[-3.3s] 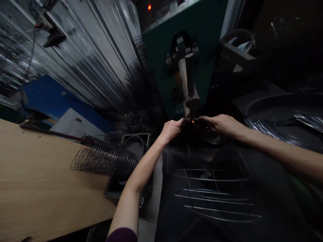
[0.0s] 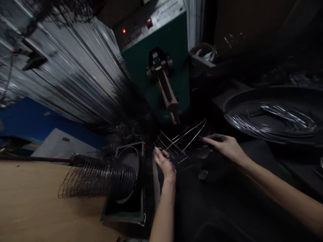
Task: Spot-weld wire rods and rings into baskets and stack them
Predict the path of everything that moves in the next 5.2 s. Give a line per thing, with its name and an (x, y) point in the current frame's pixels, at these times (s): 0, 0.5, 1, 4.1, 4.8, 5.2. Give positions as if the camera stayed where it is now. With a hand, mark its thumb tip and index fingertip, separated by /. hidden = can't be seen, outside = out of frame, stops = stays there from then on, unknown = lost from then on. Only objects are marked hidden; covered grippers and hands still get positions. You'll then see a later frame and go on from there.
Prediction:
round wire basket with handle: (172, 145) (167, 142) (167, 140) (167, 150) (164, 144) (163, 143)
left hand: (155, 147)/(160, 151) (151, 144)/(157, 145) (151, 141)/(157, 144) (152, 149)/(158, 151) (150, 142)/(155, 148) (150, 139)/(155, 144)
right hand: (201, 138)/(204, 140) (181, 128)/(185, 128) (180, 128)/(183, 128) unknown

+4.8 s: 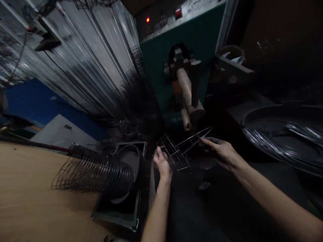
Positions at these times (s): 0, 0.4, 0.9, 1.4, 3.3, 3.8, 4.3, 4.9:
round wire basket: hidden hidden hidden hidden hidden hidden (186, 162) (223, 187)
left hand: (158, 146)/(163, 153) (158, 143)/(163, 150) (159, 140)/(164, 143) (158, 139)/(162, 140) (60, 216)/(54, 210) (27, 181)/(38, 177) (146, 155)/(153, 161) (213, 194)/(200, 165)
right hand: (198, 138)/(200, 139) (198, 137)/(199, 137) (197, 135)/(199, 134) (205, 140)/(206, 139) unknown

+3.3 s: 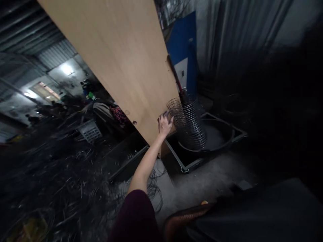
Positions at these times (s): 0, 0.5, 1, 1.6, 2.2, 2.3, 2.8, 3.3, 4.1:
left hand: (172, 118)/(170, 113) (169, 87)/(171, 89) outside/(320, 152) outside outside unknown

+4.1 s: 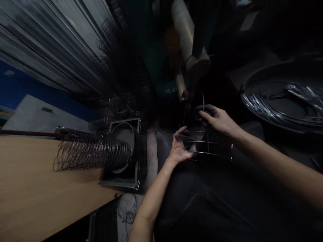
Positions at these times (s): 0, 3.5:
round wire basket: (208, 147) (193, 117)
left hand: (196, 146)/(184, 126) (177, 121)/(163, 96)
right hand: (198, 111)/(196, 108) (255, 103)/(244, 103)

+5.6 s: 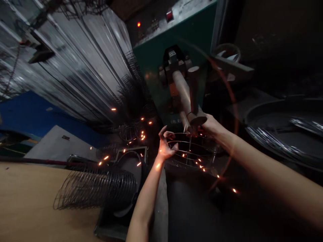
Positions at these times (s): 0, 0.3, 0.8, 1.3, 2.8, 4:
round wire basket: (193, 151) (200, 158) outside outside (224, 191) (198, 150)
curved wire handle: (199, 118) (205, 117) (234, 151) (218, 158) (215, 142) hidden
left hand: (178, 144)/(166, 127) (187, 155)/(176, 136) (203, 183)/(204, 169) (231, 168)/(234, 170) (213, 190)/(198, 162) (191, 148)/(175, 130)
right hand: (191, 114)/(193, 117) (196, 108)/(202, 113) (279, 172)/(256, 160) (207, 145)/(202, 140) (214, 159)/(219, 158) (193, 126)/(197, 123)

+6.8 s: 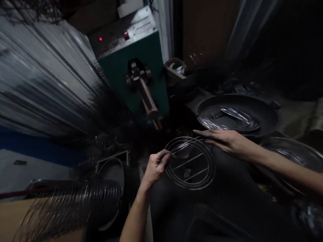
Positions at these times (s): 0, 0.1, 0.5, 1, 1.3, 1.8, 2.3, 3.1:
round wire basket: (190, 163) (194, 174) (218, 219) (212, 217) (208, 210) (203, 199) (201, 197) (197, 191)
curved wire handle: (183, 143) (183, 145) (185, 146) (175, 145) (167, 137) (163, 129) (162, 129) (174, 145)
left hand: (169, 153)/(174, 159) (168, 154)/(172, 161) (173, 154)/(174, 149) (168, 152)/(171, 145) (160, 143)/(162, 138) (156, 137)/(158, 132) (156, 135)/(157, 133) (170, 158)/(171, 164)
right hand: (208, 142)/(196, 136) (209, 144)/(197, 141) (199, 148)/(196, 149) unknown

